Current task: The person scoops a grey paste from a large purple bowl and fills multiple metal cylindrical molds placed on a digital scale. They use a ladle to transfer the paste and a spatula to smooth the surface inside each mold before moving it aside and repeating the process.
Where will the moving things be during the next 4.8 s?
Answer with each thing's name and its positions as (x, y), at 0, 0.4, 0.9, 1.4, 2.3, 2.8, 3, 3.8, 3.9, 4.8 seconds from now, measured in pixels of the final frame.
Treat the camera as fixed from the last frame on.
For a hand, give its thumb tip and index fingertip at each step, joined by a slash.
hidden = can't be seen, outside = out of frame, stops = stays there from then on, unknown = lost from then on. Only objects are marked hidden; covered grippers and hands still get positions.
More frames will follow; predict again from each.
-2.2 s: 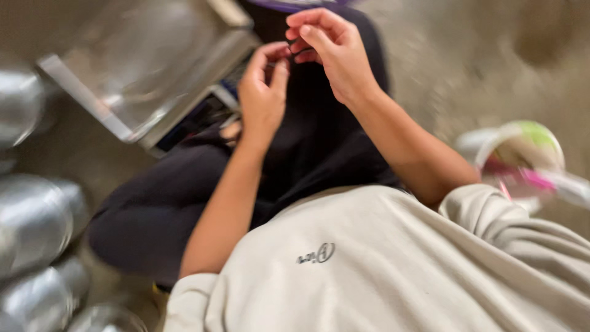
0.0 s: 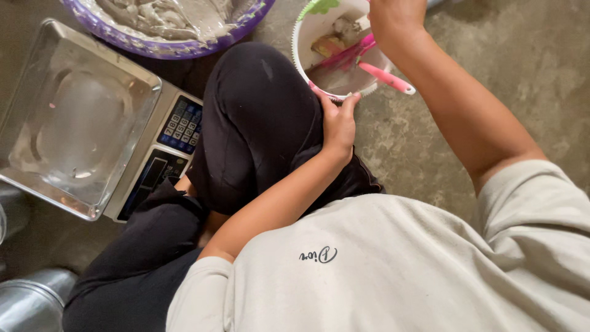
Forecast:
white plastic paddle spoon: (363, 22) outside (36, 142) outside outside (39, 74) (66, 59) (113, 50) (111, 52) outside
round metal tube mold: outside outside outside outside outside (36, 141) (59, 132) (35, 151) stops
small white bucket with green patch: (341, 48) (333, 50) (310, 103) stops
long pink and grey spatula: (358, 49) (382, 29) (378, 65) stops
left hand: (356, 94)/(316, 82) (314, 94)/(320, 67) (75, 242)/(57, 216) outside outside (44, 199)/(38, 190) (65, 183)/(60, 176) (204, 145)/(202, 134) (206, 143)/(205, 135) (132, 185)/(121, 181)
right hand: (375, 13)/(383, 9) (396, 5)/outside (113, 172)/(93, 174) outside outside (59, 79)/(53, 95) (90, 70)/(83, 81) (125, 55)/(119, 67) (126, 59)/(119, 70) outside

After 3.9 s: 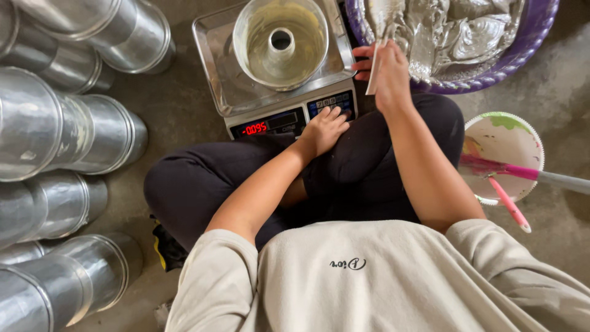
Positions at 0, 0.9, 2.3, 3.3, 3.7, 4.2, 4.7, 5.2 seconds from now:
white plastic paddle spoon: (382, 35) (486, 37) (491, 50) (399, 44) (365, 16) (372, 35) (521, 5) (446, 64)
round metal tube mold: (281, 43) (281, 43) (323, 56) (309, 52) (346, 65) (363, 76) (361, 72) (360, 61)
left hand: (340, 130)/(344, 125) (299, 115)/(294, 106) (290, 90)/(290, 87) (290, 83)/(263, 77) (311, 86)/(301, 80) (319, 96)/(310, 84) (316, 94)/(327, 95) (319, 82)/(320, 81)
right hand: (384, 46)/(371, 47) (480, 43)/(469, 43) (519, 73)/(511, 53) (417, 64)/(418, 63) (424, 7)/(408, 4) (421, 24)/(399, 28) (509, 52)/(510, 36) (471, 68)/(456, 64)

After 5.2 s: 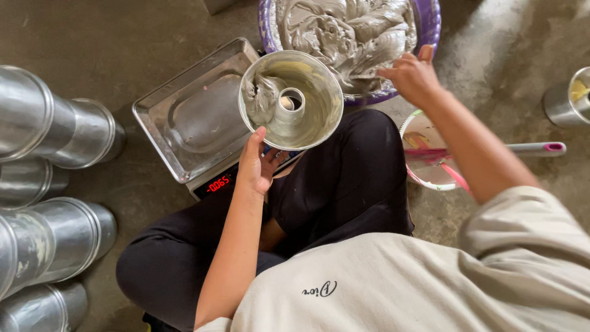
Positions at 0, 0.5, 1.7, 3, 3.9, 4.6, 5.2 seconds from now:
white plastic paddle spoon: (371, 74) (360, 78) (341, 21) (272, 67) (235, 62) (208, 84) (371, 61)
round metal tube mold: (290, 101) (275, 102) (291, 97) (254, 106) (207, 108) stops
left hand: (260, 130)/(264, 126) (248, 132)/(251, 129) (273, 127)/(276, 127) (247, 144)/(247, 141) (185, 170)/(175, 166) (170, 173)/(165, 168) (321, 108)/(321, 101)
right hand: (392, 72)/(379, 72) (382, 84)/(384, 81) (363, 47)/(360, 34) (313, 59)/(301, 60) (251, 76)/(246, 71) (234, 92)/(229, 85) (393, 78)/(386, 62)

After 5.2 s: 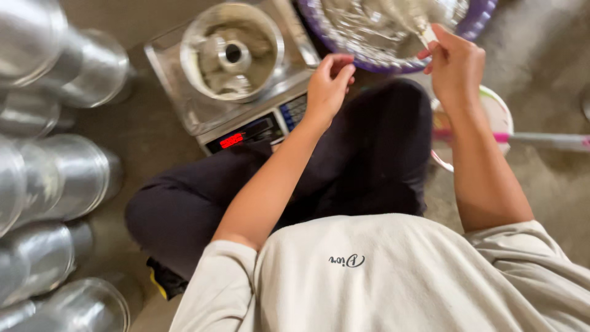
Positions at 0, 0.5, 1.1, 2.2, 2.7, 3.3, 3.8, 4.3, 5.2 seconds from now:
white plastic paddle spoon: (415, 20) (421, 41) (403, 9) (284, 41) (423, 35) (433, 23) (288, 16) (207, 42) (182, 21)
left hand: (351, 68)/(352, 61) (374, 61)/(378, 55) (317, 76)/(317, 66) (265, 102)/(260, 94) (349, 67)/(347, 55) (338, 75)/(336, 64) (234, 98)/(224, 90) (218, 93)/(200, 79) (206, 98)/(204, 100)
right hand: (435, 43)/(431, 24) (445, 61)/(434, 50) (430, 29)/(419, 17) (301, 52)/(289, 52) (452, 56)/(444, 43) (457, 57)/(446, 42) (324, 19)/(320, 7) (213, 41)/(216, 45) outside

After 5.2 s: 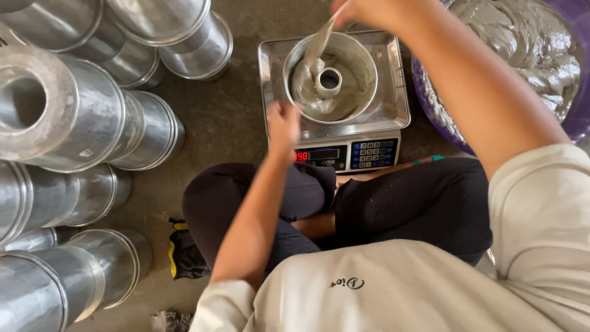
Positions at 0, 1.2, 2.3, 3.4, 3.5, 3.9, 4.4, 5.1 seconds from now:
white plastic paddle spoon: (321, 39) (321, 50) (344, 58) outside outside outside (163, 56) (274, 27)
round metal tube mold: (51, 109) (51, 109) (51, 109) (51, 109) (51, 109) (51, 109) (65, 113) (184, 72)
left hand: (297, 107)/(293, 107) (287, 97)/(280, 93) (294, 104)/(283, 106) outside outside (280, 74)/(279, 58) (125, 104)/(53, 73) (168, 71)/(140, 57)
right hand: (339, 24)/(339, 13) (337, 40)/(340, 34) (368, 64)/(367, 57) outside outside (317, 18)/(303, 19) (179, 68)/(170, 74) (283, 33)/(267, 32)

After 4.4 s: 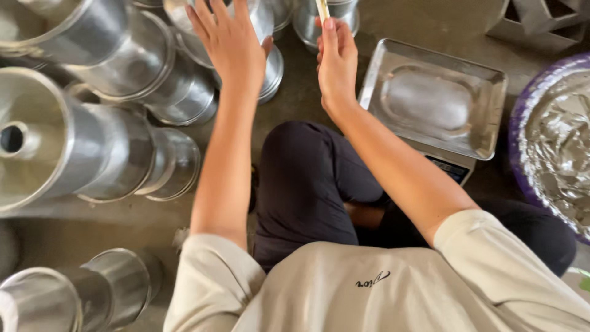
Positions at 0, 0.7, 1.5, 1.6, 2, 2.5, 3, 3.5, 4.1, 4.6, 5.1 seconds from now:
white plastic paddle spoon: (323, 9) (432, 21) (525, 88) (547, 89) outside (584, 201) (538, 168) outside (558, 137) (573, 214) (553, 199)
round metal tube mold: (221, 23) (338, 28) (453, 110) (465, 110) (522, 141) (523, 142) (498, 119) (539, 157) (531, 166) (511, 157) (519, 146)
left hand: (264, 37)/outside (329, 21)/(305, 2) (415, 106)/(418, 113) (434, 111)/(427, 113) (476, 135)/(467, 134) (479, 136)/(466, 134) (466, 128)/(437, 111) (501, 151)/(469, 134) (489, 155)/(460, 144) (465, 142)/(458, 149) (472, 143)/(460, 138)
right hand: (331, 24)/(316, 27) (439, 29)/(421, 24) (521, 129)/(508, 125) (534, 136)/(529, 133) outside outside (544, 187)/(543, 187) outside outside outside (568, 218)/(569, 218)

